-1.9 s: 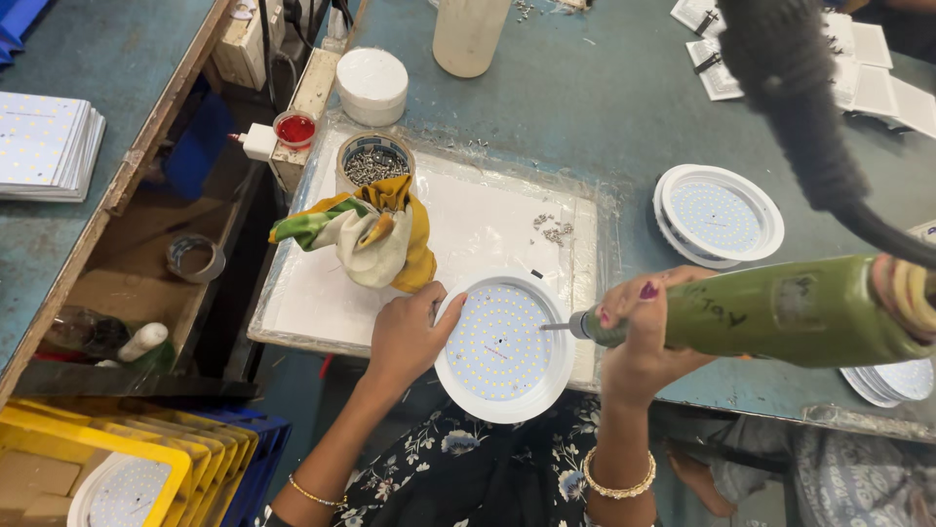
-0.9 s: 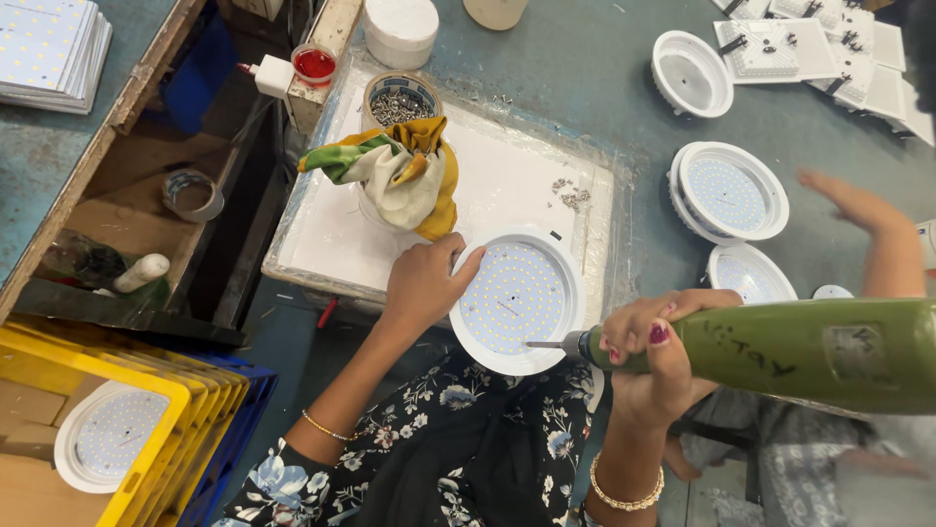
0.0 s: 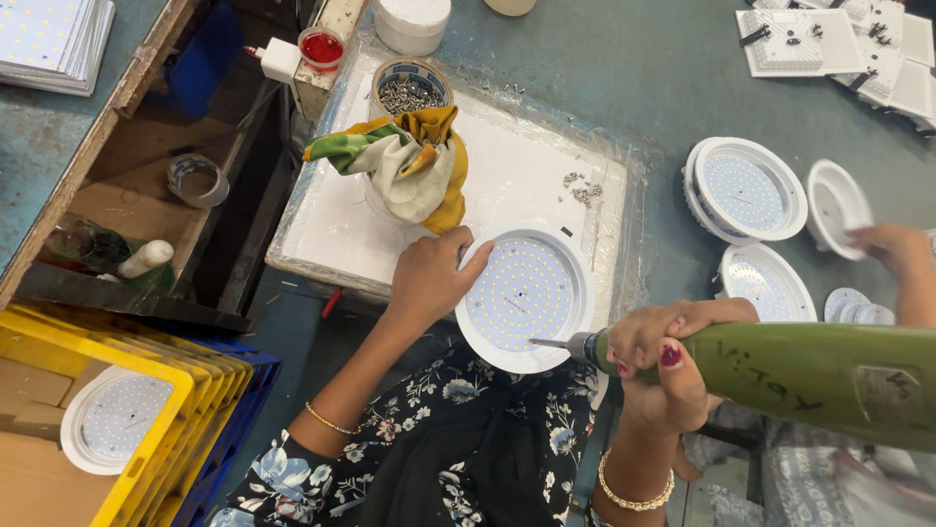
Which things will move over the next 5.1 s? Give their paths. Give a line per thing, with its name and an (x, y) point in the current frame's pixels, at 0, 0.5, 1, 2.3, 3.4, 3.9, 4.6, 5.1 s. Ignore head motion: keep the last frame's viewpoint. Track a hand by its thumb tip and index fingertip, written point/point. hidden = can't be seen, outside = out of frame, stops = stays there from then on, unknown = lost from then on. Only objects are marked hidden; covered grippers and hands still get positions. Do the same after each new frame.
green electric screwdriver: (775, 373) (752, 415) (752, 317) (654, 258) hidden hidden (729, 54) outside
round white LED light housing: (524, 299) (521, 297) (518, 297) (516, 298) outside (81, 435) (156, 406) (156, 406)
left hand: (493, 247)/(464, 258) (492, 244)/(467, 253) (489, 242)/(464, 255) (495, 237)/(473, 243) outside (55, 458)/(57, 451) (86, 423)/(168, 375) (585, 142)/(574, 86)
right hand: (675, 343)/(689, 329) (632, 358)/(658, 346) (620, 300)/(636, 277) (554, 238)/(587, 228) unknown

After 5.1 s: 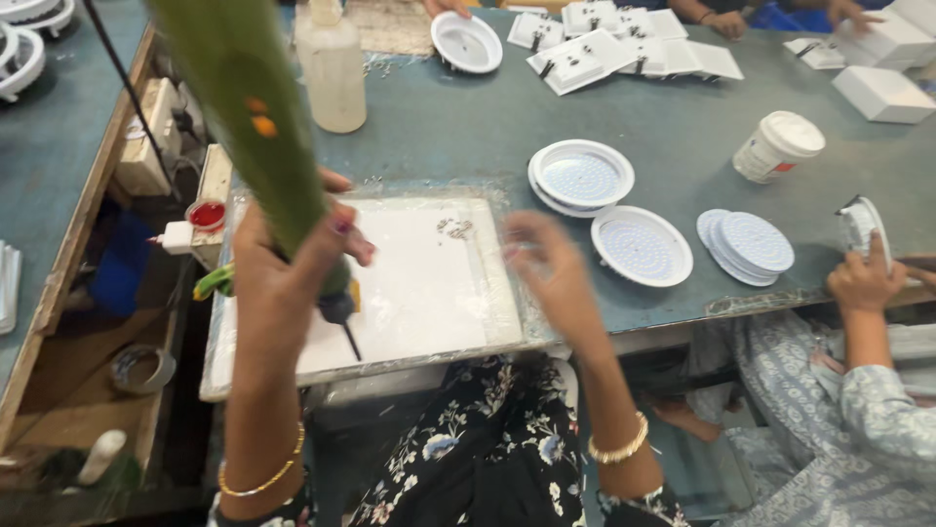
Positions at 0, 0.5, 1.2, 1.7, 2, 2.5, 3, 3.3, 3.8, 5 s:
green electric screwdriver: (256, 124) (230, 100) (206, 74) (219, 105) (253, 106) stops
round white LED light housing: (582, 173) (593, 194) (433, 330) (426, 344) (431, 334) stops
left hand: (351, 210)/(344, 179) (333, 197)/(314, 167) (293, 178)/(278, 152) (290, 186)/(222, 141) (431, 358)/(416, 298) (425, 372)/(420, 299) (417, 374)/(425, 300) (417, 373)/(428, 300) (410, 369)/(428, 301) (432, 380)/(430, 295)
right hand: (512, 258)/(512, 227) (609, 212)/(610, 215) (487, 337)/(477, 313) (484, 322)/(480, 318) (478, 320)/(474, 313) (477, 317)/(472, 315) (477, 319)/(472, 316) (479, 318)/(474, 316) (480, 321)/(476, 320) (483, 326)/(481, 331)

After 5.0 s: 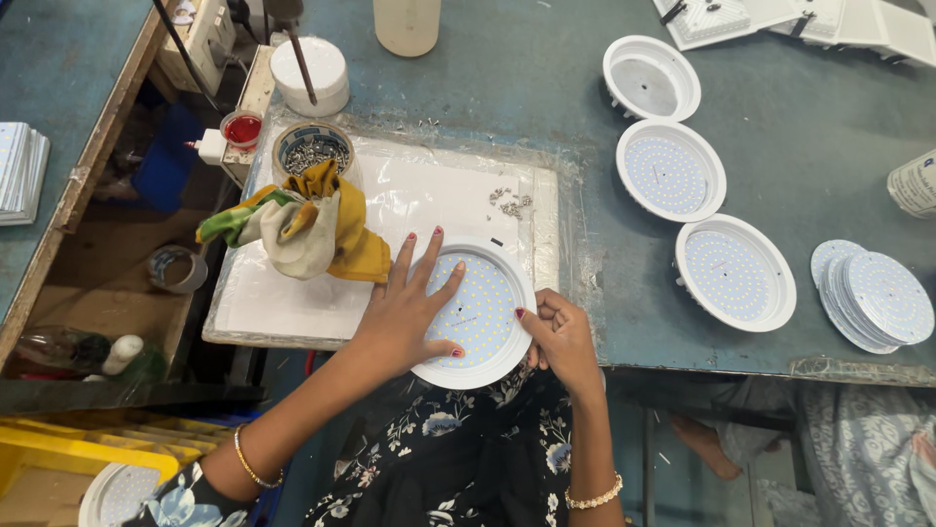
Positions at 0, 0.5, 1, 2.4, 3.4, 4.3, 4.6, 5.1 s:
left hand: (453, 362)/(465, 268) (426, 273)/(428, 247) stops
right hand: (520, 312)/(517, 316) (531, 311)/(545, 291) (441, 356)/(428, 273) (436, 347)/(450, 270) (434, 336)/(462, 268) (430, 329)/(476, 272) stops

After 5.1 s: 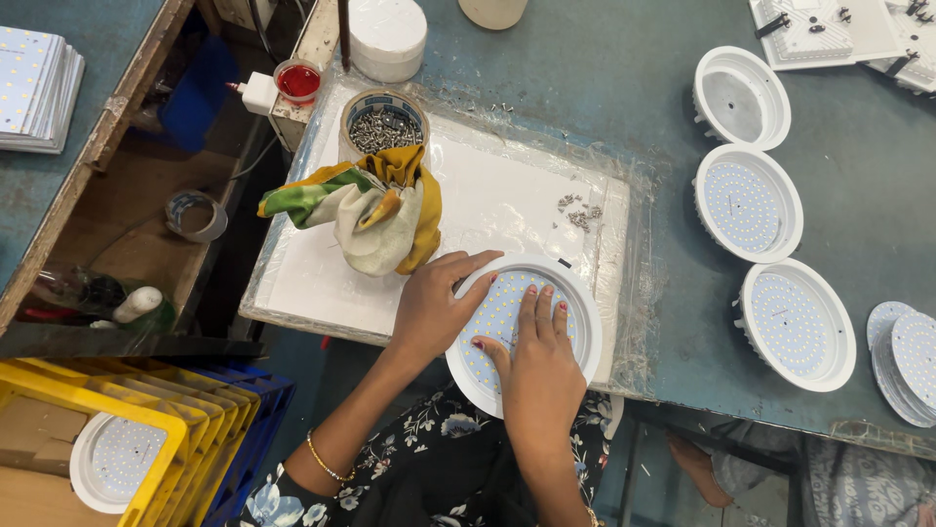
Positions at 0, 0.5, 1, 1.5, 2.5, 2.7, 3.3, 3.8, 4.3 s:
green electric screwdriver: (344, 32) (344, 32) (344, 32) (344, 32) (344, 32) (344, 32) outside outside (890, 284)
round white LED light housing: (522, 337) (522, 338) (515, 342) (516, 340) (504, 361) (519, 353) stops
small metal screw: hidden hidden hidden hidden hidden hidden (495, 348) (513, 371) (513, 374)
left hand: (493, 280)/(498, 252) (492, 280)/(498, 252) (516, 253)/(521, 239) (558, 194)/(558, 187) (553, 244)/(546, 228) (494, 330)/(489, 324) (473, 351)/(484, 346) (505, 381)/(514, 366) (509, 386)/(513, 371)
right hand: (476, 341)/(536, 292) (476, 345)/(537, 294) (471, 337)/(535, 292) (517, 346)/(540, 307) (534, 331)/(539, 290) (598, 158)/(621, 78) outside outside/(691, 320) outside/(690, 314)

